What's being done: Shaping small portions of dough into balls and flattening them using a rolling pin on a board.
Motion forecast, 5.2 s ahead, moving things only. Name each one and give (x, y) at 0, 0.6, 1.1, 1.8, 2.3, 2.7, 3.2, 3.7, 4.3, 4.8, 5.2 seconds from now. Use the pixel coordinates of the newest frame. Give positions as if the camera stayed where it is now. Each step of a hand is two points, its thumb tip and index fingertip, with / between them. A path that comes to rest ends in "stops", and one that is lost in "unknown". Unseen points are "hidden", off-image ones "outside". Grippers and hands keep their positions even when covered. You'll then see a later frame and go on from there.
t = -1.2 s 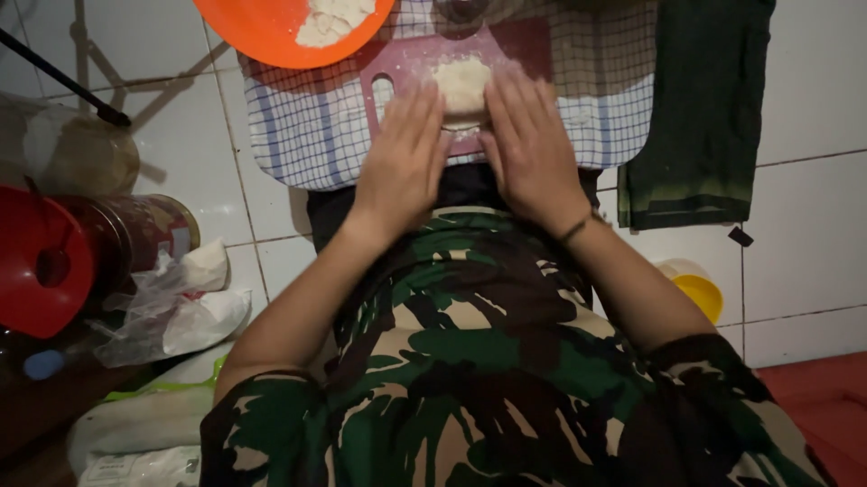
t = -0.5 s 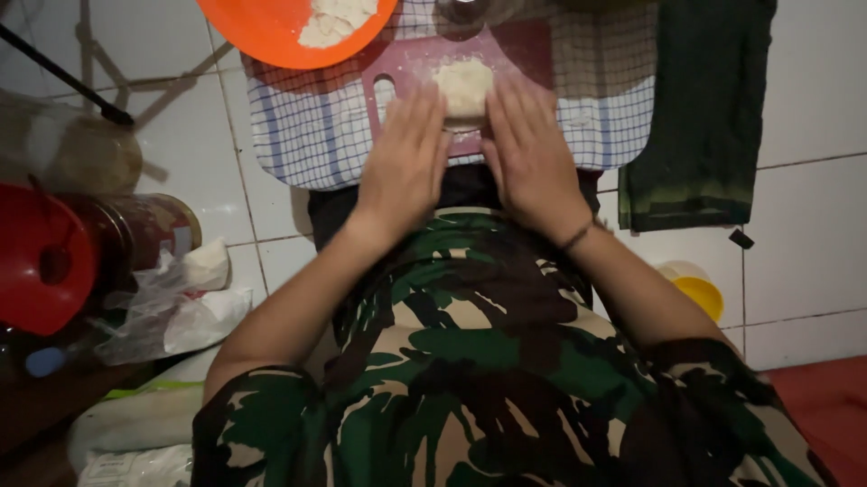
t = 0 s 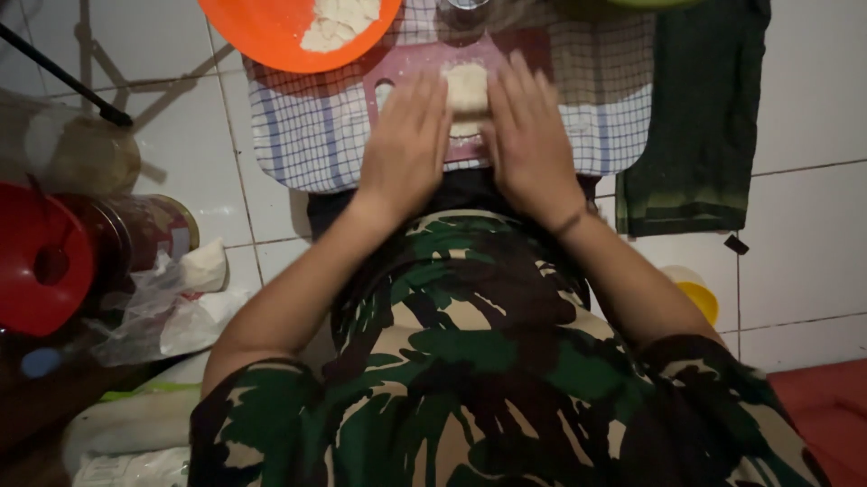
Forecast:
wooden rolling pin: (467, 104) (468, 78) (466, 86) (468, 99) (477, 123) (477, 69) (474, 76) (474, 90) (475, 127) (468, 94) (470, 96)
left hand: (451, 116)/(440, 76) (448, 74)/(436, 37) (444, 86)/(436, 46) (448, 96)/(437, 55) (461, 159)/(450, 110) (467, 73)/(450, 18) (473, 109)/(467, 59) (470, 145)/(465, 96) (473, 149)/(463, 93) (467, 94)/(446, 43) (465, 98)/(447, 43)
right hand: (479, 121)/(490, 69) (484, 79)/(491, 34) (484, 85)/(493, 38) (487, 103)/(498, 54) (486, 167)/(497, 113) (480, 76)/(502, 22) (475, 112)/(483, 58) (477, 150)/(483, 103) (477, 157)/(485, 104) (470, 103)/(479, 55) (468, 105)/(480, 52)

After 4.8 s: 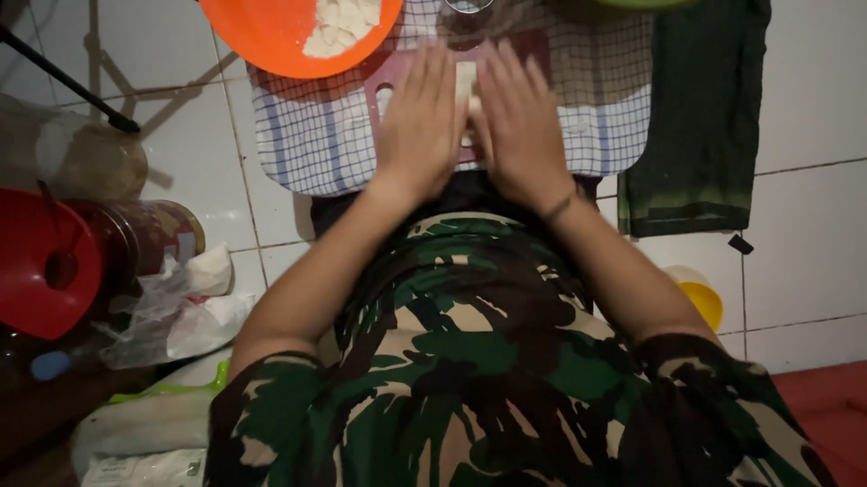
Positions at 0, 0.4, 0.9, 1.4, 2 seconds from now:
wooden rolling pin: (469, 104) (470, 106) (472, 127) (472, 120) (472, 109)
left hand: (467, 105)/(447, 55) (466, 108)/(448, 55) (468, 148)/(457, 97) (465, 128)/(450, 78) (466, 112)/(448, 64)
right hand: (471, 113)/(479, 66) (469, 115)/(480, 63) (471, 158)/(480, 105) (468, 138)/(485, 85) (469, 119)/(484, 71)

